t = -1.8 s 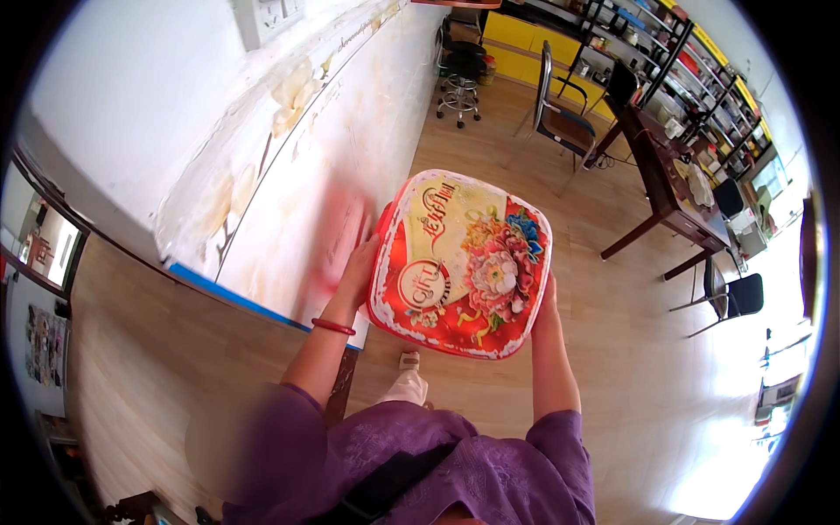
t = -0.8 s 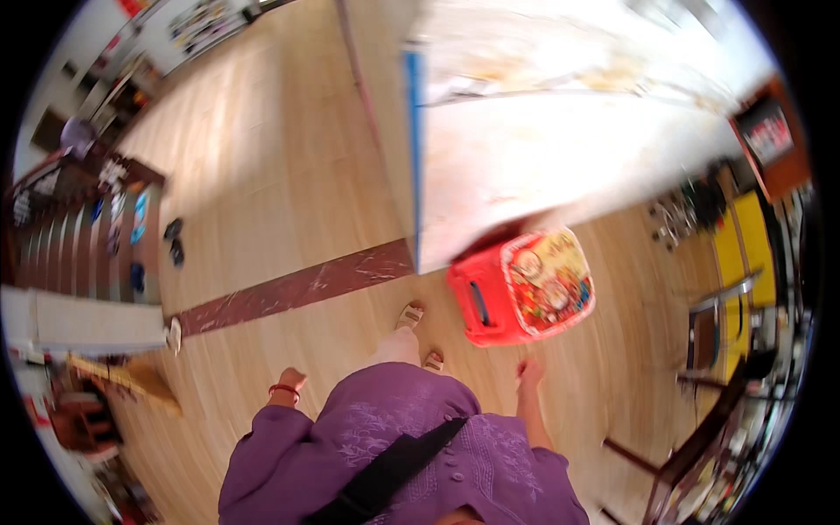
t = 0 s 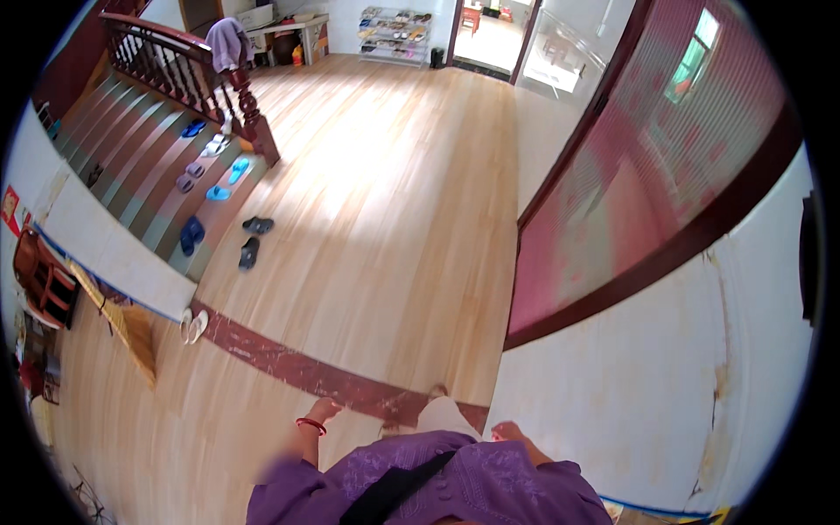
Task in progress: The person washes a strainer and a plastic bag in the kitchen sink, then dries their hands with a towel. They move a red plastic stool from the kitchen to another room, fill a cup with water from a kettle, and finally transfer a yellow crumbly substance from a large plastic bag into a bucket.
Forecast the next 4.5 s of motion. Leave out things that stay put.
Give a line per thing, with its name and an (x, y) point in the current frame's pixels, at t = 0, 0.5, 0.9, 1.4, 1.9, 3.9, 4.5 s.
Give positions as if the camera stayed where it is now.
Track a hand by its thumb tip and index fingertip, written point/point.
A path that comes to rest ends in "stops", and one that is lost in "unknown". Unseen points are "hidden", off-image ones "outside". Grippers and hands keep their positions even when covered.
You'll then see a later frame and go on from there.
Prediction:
left hand: (341, 408)/(337, 411) (347, 329)/(342, 332) (360, 255)/(356, 260) (419, 127)/(415, 131) (409, 118)/(406, 121) (474, 37)/(472, 39) (475, 35)/(475, 37)
right hand: (496, 437)/(495, 437) (490, 293)/(493, 296) (491, 223)/(493, 228) (509, 175)/(510, 178) (490, 102)/(490, 105) (511, 45)/(510, 46) (503, 38)/(504, 39)

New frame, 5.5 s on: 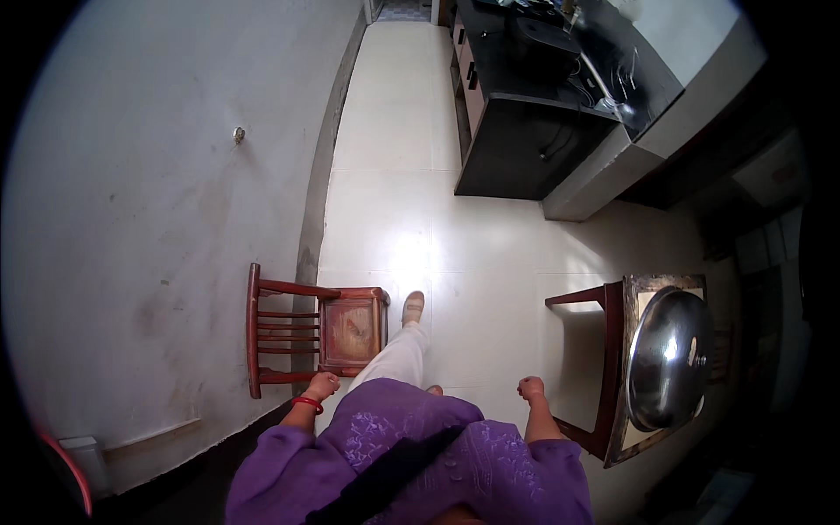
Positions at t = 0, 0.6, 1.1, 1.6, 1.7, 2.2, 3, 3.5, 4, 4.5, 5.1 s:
left hand: (339, 386)/(338, 383) (364, 164)/(363, 165) (336, 130)/(332, 136) (356, 45)/(354, 48) (372, 24)/(371, 26) (377, 23)/(375, 25) outside outside outside outside outside
right hand: (521, 383)/(518, 388) (450, 184)/(449, 188) (429, 74)/(428, 79) (432, 31)/(433, 34) (434, 21)/(435, 24) outside outside outside outside outside outside/(492, 0)

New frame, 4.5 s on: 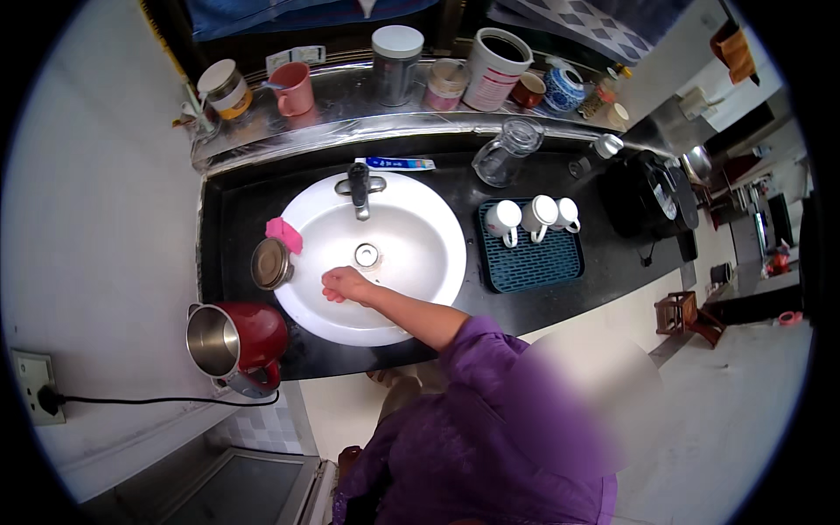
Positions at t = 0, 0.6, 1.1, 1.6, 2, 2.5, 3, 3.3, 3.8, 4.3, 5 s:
white ceramic mug: (503, 219) (497, 214) (407, 237) (362, 230) (359, 234) (357, 233) (353, 243) (308, 261) (209, 301) (370, 251) (508, 227)
left hand: (364, 454)/(363, 454) (346, 279)/(356, 275) (342, 196)/(349, 196) (353, 300)/(362, 294) (357, 412)/(359, 407) (347, 455)/(350, 455) (337, 452)/(338, 450) (335, 450)/(337, 449) (332, 448)/(335, 447) (321, 443)/(325, 448) (333, 426)/(336, 424)
right hand: (323, 279)/(324, 286) (505, 240)/(506, 238) (431, 241)/(435, 253) (379, 235)/(386, 247) (379, 238)/(385, 249) (375, 238)/(380, 250) (373, 248)/(378, 262) (334, 268)/(339, 280) (243, 323)/(252, 312) (382, 282)/(397, 280) (417, 233)/(418, 213)

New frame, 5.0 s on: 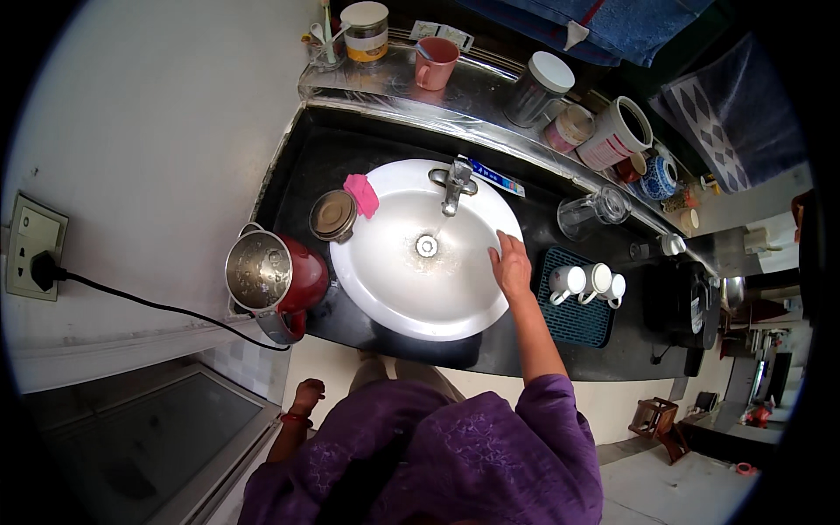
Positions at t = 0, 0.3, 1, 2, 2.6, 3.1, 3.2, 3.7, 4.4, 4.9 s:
round gray kettle lid: (333, 214) (333, 214) (350, 190) (305, 248) (236, 223) hidden hidden hidden hidden hidden
left hand: (322, 389)/(325, 388) (327, 408)/(330, 410) (347, 416)/(346, 413) (311, 405)/(311, 408) (354, 350)/(350, 351) (477, 379)/(474, 375) (511, 390)/(509, 387) (617, 403)/(614, 399) (678, 399)/(675, 396) (708, 378)/(705, 375)
right hand: (495, 252)/(505, 235) (439, 207)/(448, 181) (353, 197)/(355, 182) (313, 259)/(323, 240) (465, 409)/(467, 403) (507, 466)/(508, 461) (525, 457)/(524, 452) (540, 485)/(535, 487) (641, 439)/(639, 439) (669, 425)/(666, 426)

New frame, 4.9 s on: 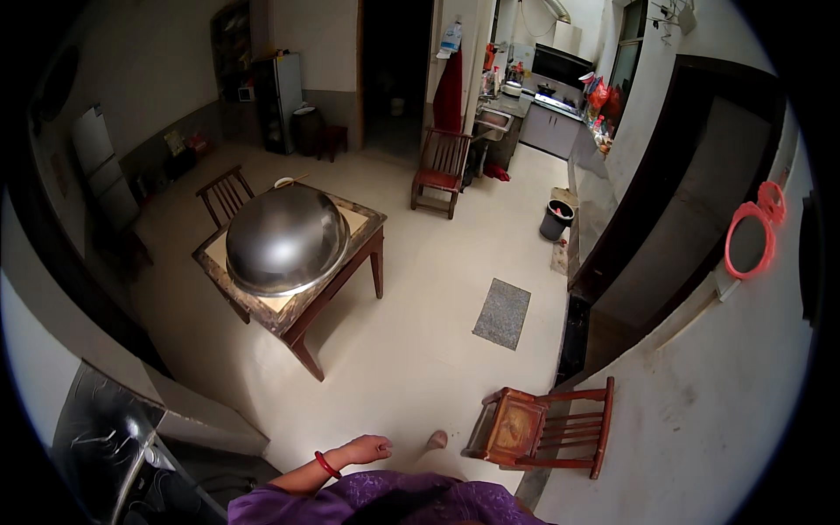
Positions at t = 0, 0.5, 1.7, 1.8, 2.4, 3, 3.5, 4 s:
left hand: (390, 456)/(389, 447) (416, 332)/(412, 329) (369, 221)/(368, 223) (367, 222)/(367, 225) (344, 159)/(345, 159) (345, 161)/(344, 163) (352, 135)/(350, 137) (379, 120)/(378, 121)
right hand: (488, 494)/(490, 493) (494, 347)/(493, 346) (441, 163)/(441, 161) (436, 155)/(436, 153) (421, 91)/(426, 82) (433, 73)/(439, 66) (410, 132)/(413, 135) (420, 139)/(422, 141)

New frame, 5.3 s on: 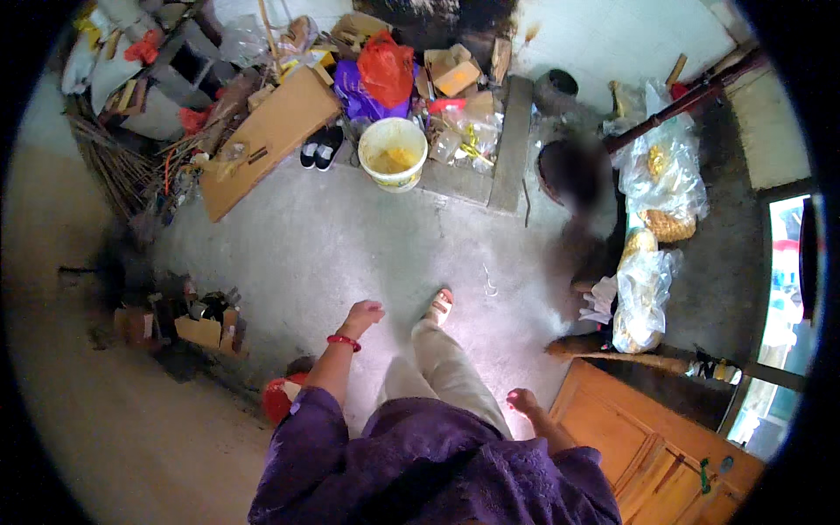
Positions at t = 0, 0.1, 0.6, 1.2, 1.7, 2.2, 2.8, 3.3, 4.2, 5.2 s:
white plastic bucket with yellow residue: (392, 154) (392, 154) (392, 154) (394, 144) (393, 144) (486, 259) (527, 365) (503, 406) (516, 394) (515, 395)
left hand: (382, 311)/(380, 308) (389, 289)/(389, 290) (383, 195)/(383, 201) (374, 165)/(374, 166) (358, 156)/(354, 150) (447, 239)/(450, 236) (540, 318)/(533, 307) (649, 282)/(639, 253) (663, 262)/(665, 259) (630, 254)/(626, 253)
right hand: (506, 399)/(506, 398) (503, 394)/(504, 392) (474, 396)/(472, 398) (438, 360)/(436, 364) (425, 333)/(420, 333) (454, 297)/(444, 295) (485, 381)/(483, 377) (467, 413)/(465, 410) (483, 401)/(481, 398) (501, 381)/(497, 376)

